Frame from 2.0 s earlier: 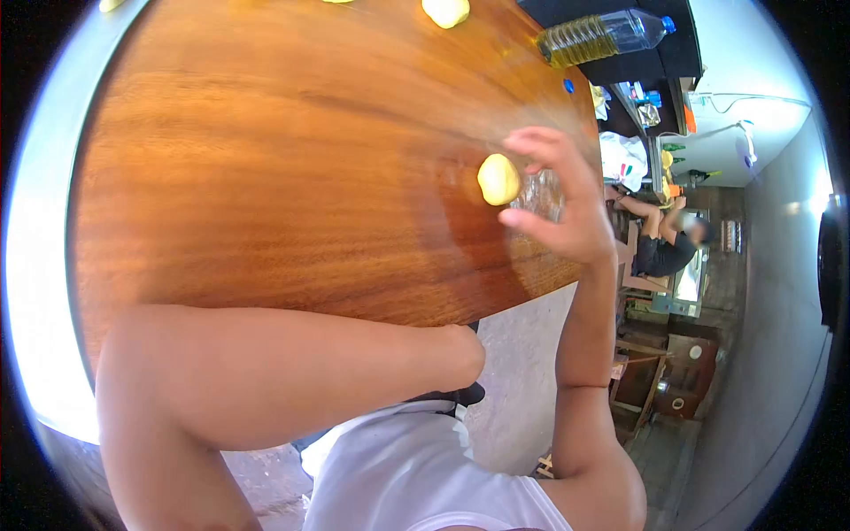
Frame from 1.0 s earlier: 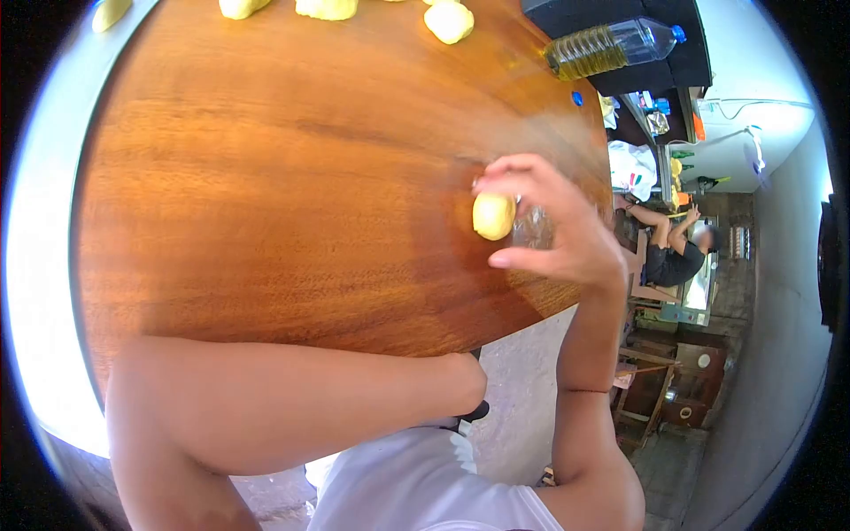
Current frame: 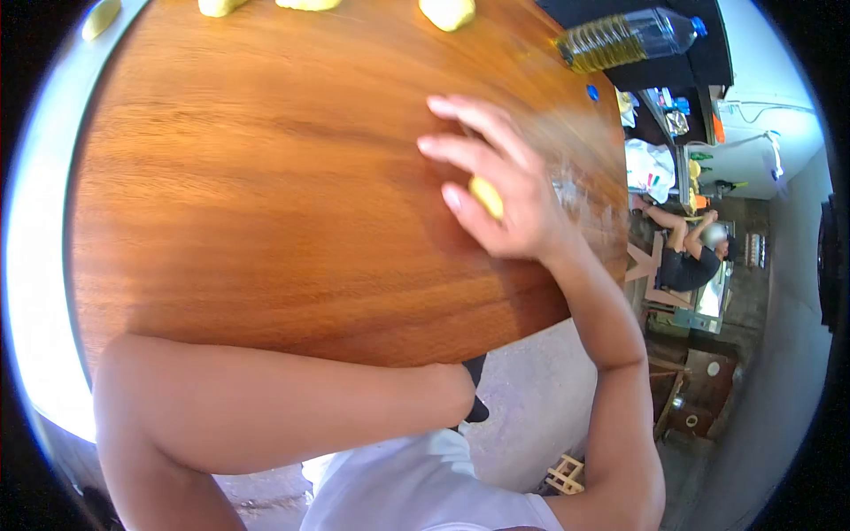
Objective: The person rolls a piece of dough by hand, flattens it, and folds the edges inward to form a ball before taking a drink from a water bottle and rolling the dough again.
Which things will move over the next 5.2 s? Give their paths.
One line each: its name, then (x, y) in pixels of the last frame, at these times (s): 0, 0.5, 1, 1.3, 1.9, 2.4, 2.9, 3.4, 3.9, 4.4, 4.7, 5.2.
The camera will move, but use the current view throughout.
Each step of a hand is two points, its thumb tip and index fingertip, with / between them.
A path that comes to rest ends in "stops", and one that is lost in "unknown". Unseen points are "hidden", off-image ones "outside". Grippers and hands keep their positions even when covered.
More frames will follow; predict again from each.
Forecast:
smooth yellow dough ball: (487, 196) (501, 159) (525, 201) (527, 206) (528, 201) (496, 153) (532, 185) (465, 154) (424, 167) (475, 186) (474, 147) (469, 171)
left hand: (422, 412)/(419, 404) (415, 395)/(412, 388) (406, 386)/(408, 370) (406, 390)/(408, 378) (414, 387)/(414, 381) (413, 390)/(415, 380) (404, 385)/(410, 366) (426, 391)/(427, 384) (411, 395)/(417, 384) (411, 397)/(417, 376) (409, 391)/(416, 369) (397, 379)/(399, 351)
right hand: (447, 179)/(431, 134) (448, 125)/(465, 94) (432, 151)/(461, 104) (483, 211)/(516, 157) (436, 160)/(448, 104) (456, 101)/(464, 62) (417, 129)/(435, 79) (396, 141)/(394, 77) (402, 183)/(389, 127) (449, 210)/(447, 156) (435, 120)/(441, 75) (433, 161)/(421, 111)

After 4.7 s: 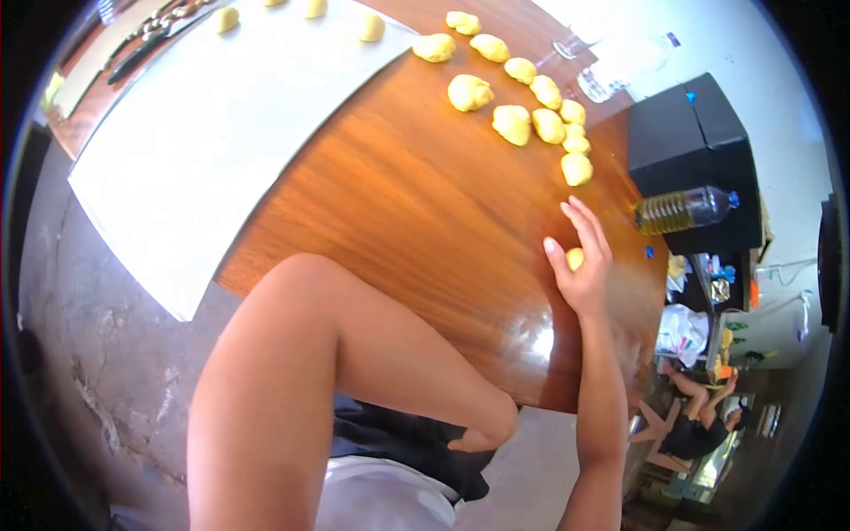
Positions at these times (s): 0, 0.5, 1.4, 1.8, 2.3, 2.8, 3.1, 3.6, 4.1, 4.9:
smooth yellow dough ball: (576, 260) (573, 271) (581, 272) (575, 253) (572, 253) (576, 260) (590, 243) (622, 282) (621, 282) (577, 299)
left hand: (435, 442)/(446, 429) (436, 424)/(444, 406) (445, 445)/(451, 426) (446, 446)/(450, 428) (441, 449)/(448, 431) (451, 442)/(456, 427) (447, 443)/(450, 429) (602, 331)/(615, 317) (596, 277)/(619, 271) (580, 288)/(587, 270)
right hand: (555, 240)/(566, 214) (548, 263)/(551, 231) (559, 262)/(561, 235) (553, 246)/(548, 218) (554, 245)/(553, 217) (560, 251)/(557, 219) (567, 226)/(581, 198) (618, 213)/(609, 212) stops

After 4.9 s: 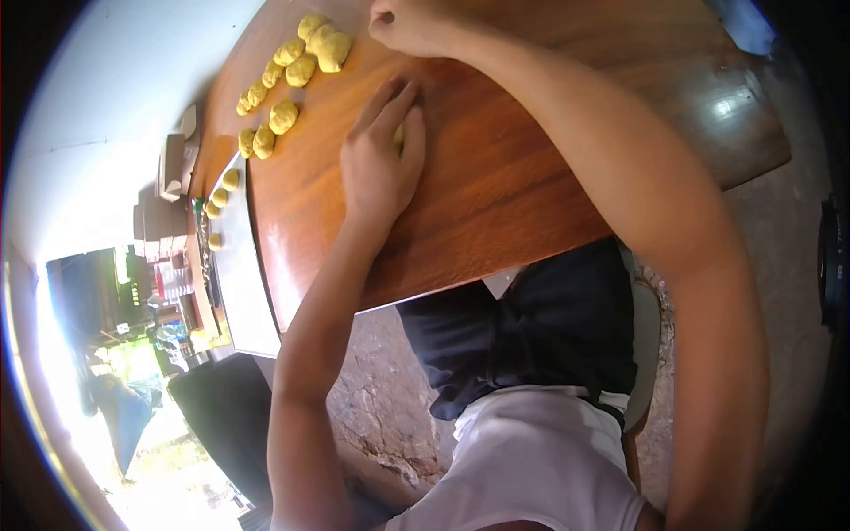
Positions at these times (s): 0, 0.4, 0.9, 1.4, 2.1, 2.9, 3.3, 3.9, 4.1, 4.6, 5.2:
smooth yellow dough ball: (398, 137) (398, 146) (398, 158) (377, 155) hidden hidden (397, 88) (391, 101) (388, 106) (376, 107) (376, 107)
left hand: (412, 112)/(409, 87) (436, 106)/(428, 87) (417, 154)/(413, 130) (399, 154)/(393, 143) (445, 103)/(442, 73) (437, 61)/(430, 41) (415, 75)/(414, 46) (440, 27)/(435, 20) (415, 95)/(408, 81) (306, 105)/(308, 93) (305, 99)/(322, 93)
right hand: (372, 24)/(382, 28) (368, 16)/(377, 17) outside outside/(384, 1) (376, 3)/(385, 5) (379, 4)/(388, 8) outside/(390, 3) outside outside (377, 29)/(397, 26) (427, 120)/(356, 94)

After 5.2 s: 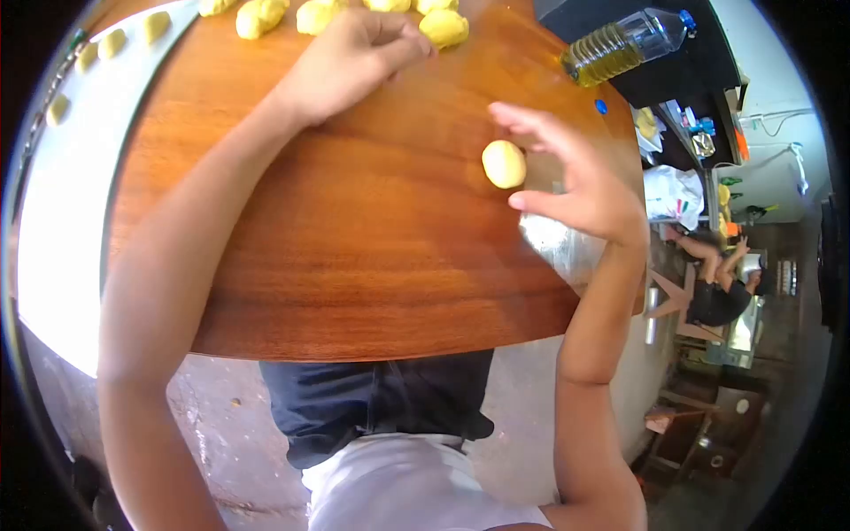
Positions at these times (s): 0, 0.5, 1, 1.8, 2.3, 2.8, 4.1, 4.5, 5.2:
smooth yellow dough ball: (503, 163) (499, 161) (505, 174) (524, 157) hidden hidden (471, 154) (498, 137) (501, 154)
left hand: (425, 45)/(425, 54) (438, 57)/(435, 64) (435, 67)/(434, 71) (433, 77)/(435, 80) unknown
right hand: (518, 194)/(496, 116) (485, 184)/(503, 112) (507, 201)/(531, 123) (490, 140)/(499, 125) unknown

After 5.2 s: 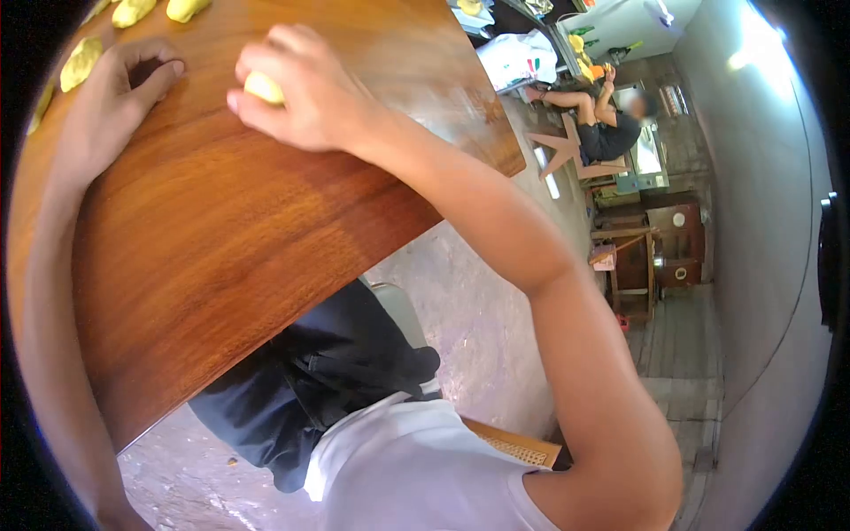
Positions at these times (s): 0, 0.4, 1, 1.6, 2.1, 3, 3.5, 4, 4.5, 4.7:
smooth yellow dough ball: (264, 88) (258, 94) (272, 96) (287, 99) (272, 63) (236, 71) (230, 103) (211, 154) (210, 135) (246, 74)
left hand: (170, 70)/(165, 77) (164, 62)/(163, 71) (162, 54)/(165, 60) (157, 61)/(161, 64) (172, 56)/(171, 62) (161, 69)/(169, 64) (158, 68)/(166, 61) (161, 65)/(167, 60) (151, 70)/(153, 80) (150, 67)/(154, 76)
right hand: (218, 105)/(234, 88) (222, 107)/(237, 85) (178, 121)/(195, 102) (242, 110)/(255, 91) (234, 77)/(249, 62) (212, 87)/(222, 75) (207, 118)/(210, 103) (197, 151)/(196, 139) (180, 146)/(187, 129) (212, 95)/(231, 79)

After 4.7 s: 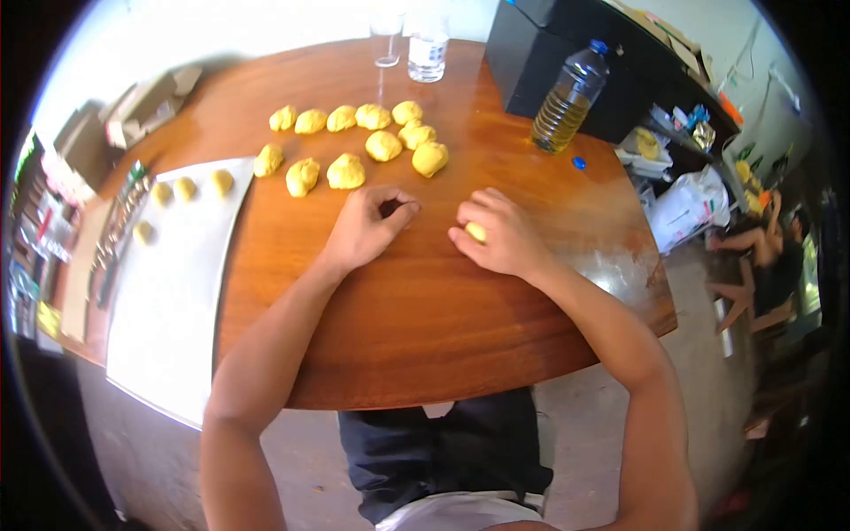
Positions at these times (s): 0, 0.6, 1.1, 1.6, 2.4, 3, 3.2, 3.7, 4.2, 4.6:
clear plastic water bottle: (429, 40) (429, 40) (431, 33) (407, 7) (324, 499) (394, 484) (409, 484) outside hidden hidden
purple bottle cap: outside outside outside outside (276, 482) hidden hidden hidden hidden hidden
left hand: (413, 205)/(413, 210) (460, 9)/outside (438, 20)/(420, 26) outside (362, 516)/(312, 468) (422, 505)/(402, 462) (429, 510)/(436, 472) outside/(345, 530) unknown
right hand: (453, 238)/(467, 232) (442, 249)/(437, 237) (436, 255)/(440, 247) (440, 250)/(444, 236) (485, 345)/(470, 288) (399, 494)/(432, 474) (460, 491)/(469, 472) (579, 286)/(558, 305) (579, 294)/(566, 310) (576, 297)/(567, 294)

